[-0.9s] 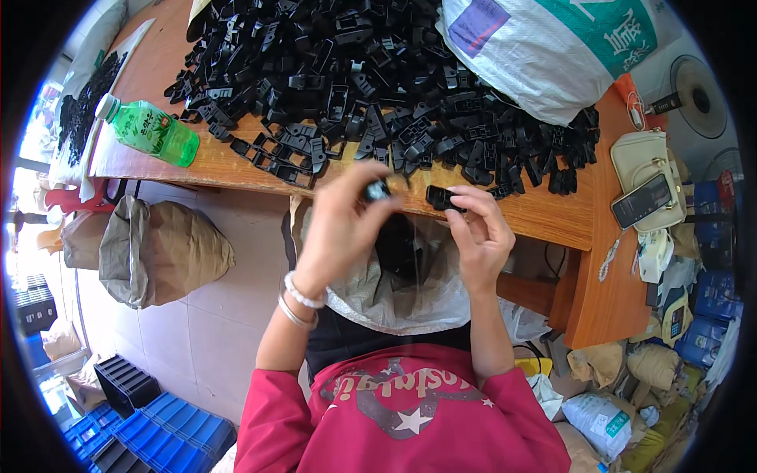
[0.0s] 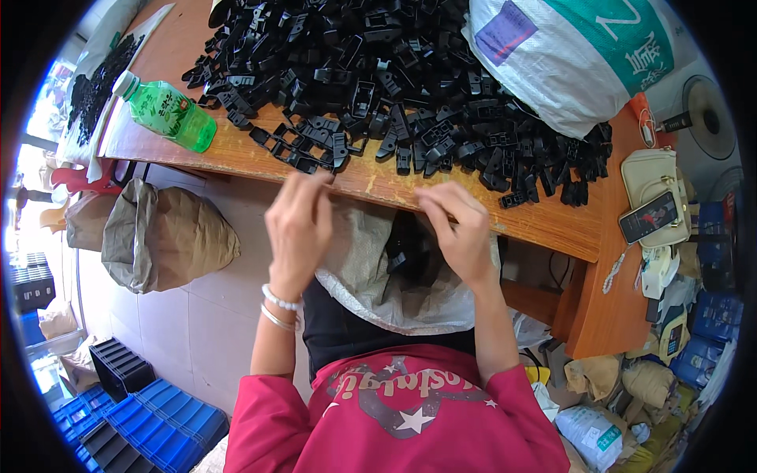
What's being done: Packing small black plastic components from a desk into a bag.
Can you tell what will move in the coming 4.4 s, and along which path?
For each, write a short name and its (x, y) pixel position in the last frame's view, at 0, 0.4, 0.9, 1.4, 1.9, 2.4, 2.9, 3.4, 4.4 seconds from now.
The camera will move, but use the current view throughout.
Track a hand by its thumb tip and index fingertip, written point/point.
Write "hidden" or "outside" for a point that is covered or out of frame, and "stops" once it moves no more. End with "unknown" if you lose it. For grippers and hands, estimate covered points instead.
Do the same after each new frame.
black plastic buckle frame: (310, 166) (322, 182) (393, 226) (401, 233) (408, 233) hidden hidden hidden hidden
black plastic buckle lever: (403, 160) (404, 164) (419, 197) (409, 231) (417, 229) hidden hidden hidden hidden
black plastic buckle frame: hidden hidden hidden hidden hidden hidden (392, 157) (406, 216) hidden
black plastic buckle lever: hidden hidden hidden hidden hidden hidden (460, 155) (443, 207) hidden
left hand: (333, 195)/(334, 180) (316, 196)/(315, 184) (394, 242)/(391, 213) (407, 246)/(413, 224) (412, 250)/(418, 217) (410, 180)/(391, 161) (395, 173)/(385, 168) (411, 233)/(413, 202) (417, 204)/(419, 165)
right hand: (420, 204)/(421, 195) (405, 175)/(418, 168) (428, 213)/(432, 192) (424, 243)/(425, 236) (426, 242)/(429, 217) (449, 207)/(447, 191) (456, 162)/(457, 144) (448, 220)/(448, 197) (438, 237)/(437, 223)

